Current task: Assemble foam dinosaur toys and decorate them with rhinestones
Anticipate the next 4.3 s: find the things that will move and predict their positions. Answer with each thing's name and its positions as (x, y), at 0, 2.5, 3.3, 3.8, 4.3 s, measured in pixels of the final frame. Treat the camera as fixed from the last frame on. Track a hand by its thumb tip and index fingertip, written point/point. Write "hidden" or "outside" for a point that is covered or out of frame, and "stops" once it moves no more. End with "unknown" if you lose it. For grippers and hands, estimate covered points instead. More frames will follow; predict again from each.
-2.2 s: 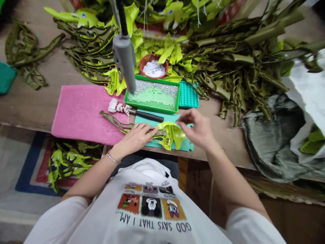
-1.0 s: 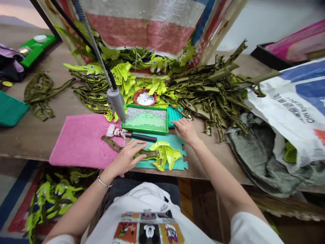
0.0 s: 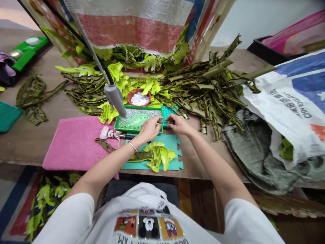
teal plastic cell tray: (169, 115) outside hidden hidden hidden
left hand: (159, 124)/(165, 119) outside unknown

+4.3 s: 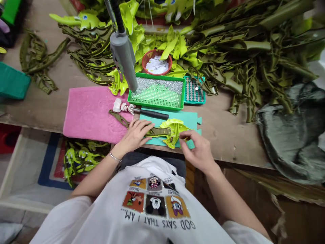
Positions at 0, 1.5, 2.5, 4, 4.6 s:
left hand: (151, 137)/(154, 125) (165, 142)/(165, 145) (169, 139)/(168, 136) (159, 141)/(166, 132) (162, 149)/(176, 148)
right hand: (181, 140)/(178, 137) (173, 143)/(160, 134) (173, 139)/(171, 134) (172, 140)/(170, 135) (172, 140)/(173, 135)

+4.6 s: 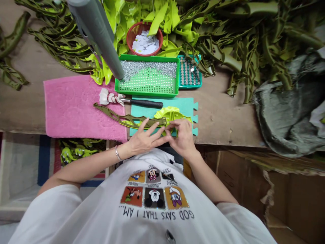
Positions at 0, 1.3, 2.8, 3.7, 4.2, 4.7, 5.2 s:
left hand: (158, 140)/(173, 138) (157, 137)/(169, 131) stops
right hand: (168, 130)/(169, 125) (170, 127)/(173, 125) (172, 138)/(171, 134) (173, 133)/(175, 134) stops

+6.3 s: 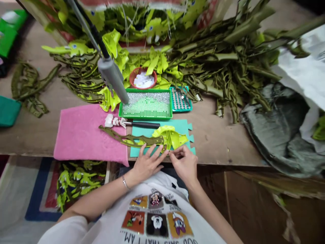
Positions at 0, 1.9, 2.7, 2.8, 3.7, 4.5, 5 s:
lime dinosaur shell with olive spine: (160, 140) hidden (161, 139) (161, 140) (144, 142) (148, 142) (147, 142)
lime dinosaur head shell with blue eye: hidden (151, 37) (206, 59) (217, 63) (172, 136) (174, 133) (171, 133)
right hand: (170, 151)/(174, 154) (157, 44)/(159, 37) unknown

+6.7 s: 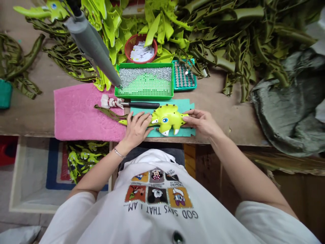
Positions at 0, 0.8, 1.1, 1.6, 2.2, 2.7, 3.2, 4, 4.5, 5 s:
lime dinosaur shell with olive spine: (116, 117) (133, 112) (139, 113) (125, 127) (111, 123) (104, 117) (109, 119) (108, 119) (87, 102) (63, 106)
lime dinosaur head shell with blue eye: (166, 119) (158, 115) (168, 118) (159, 127) (160, 127) (149, 122) (149, 123) (149, 124) (141, 121) (107, 128)
olive perforated tail piece: hidden hidden hidden hidden hidden hidden (234, 68) (212, 102) (210, 111) (174, 132)
left hand: (151, 125)/(152, 118) (136, 122)/(135, 108) (121, 121)/(124, 111) (121, 133)/(124, 125) (149, 131)/(147, 116) (149, 134)/(144, 109) (153, 135)/(155, 112) (150, 136)/(155, 116) (145, 139)/(120, 125) (123, 135)/(121, 121)
right hand: (183, 118)/(183, 116) (168, 122)/(164, 116) (125, 122)/(122, 116) (137, 137)/(124, 130) (176, 109)/(173, 112) (221, 68)/(220, 56) (239, 87)/(238, 79) (175, 122)/(169, 118) (164, 125)/(170, 118) (201, 97)/(199, 92)

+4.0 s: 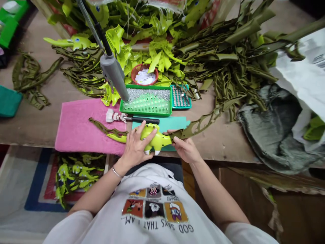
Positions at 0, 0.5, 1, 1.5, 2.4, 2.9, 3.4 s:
lime dinosaur shell with olive spine: (113, 131) (99, 116) (77, 118) (81, 110) hidden hidden (110, 108)
lime dinosaur head shell with blue eye: (150, 138) (144, 135) (112, 140) (121, 137) hidden hidden (130, 126)
olive perforated tail piece: (206, 122) (205, 130) (173, 146) (174, 144) hidden hidden (169, 131)
left hand: (151, 149)/(156, 131) (147, 152)/(126, 137) (126, 147)/(125, 134) (132, 146)/(130, 134) unknown
right hand: (175, 137)/(170, 133) (165, 140)/(170, 134) (197, 116)/(195, 112) (209, 93)/(203, 84) unknown

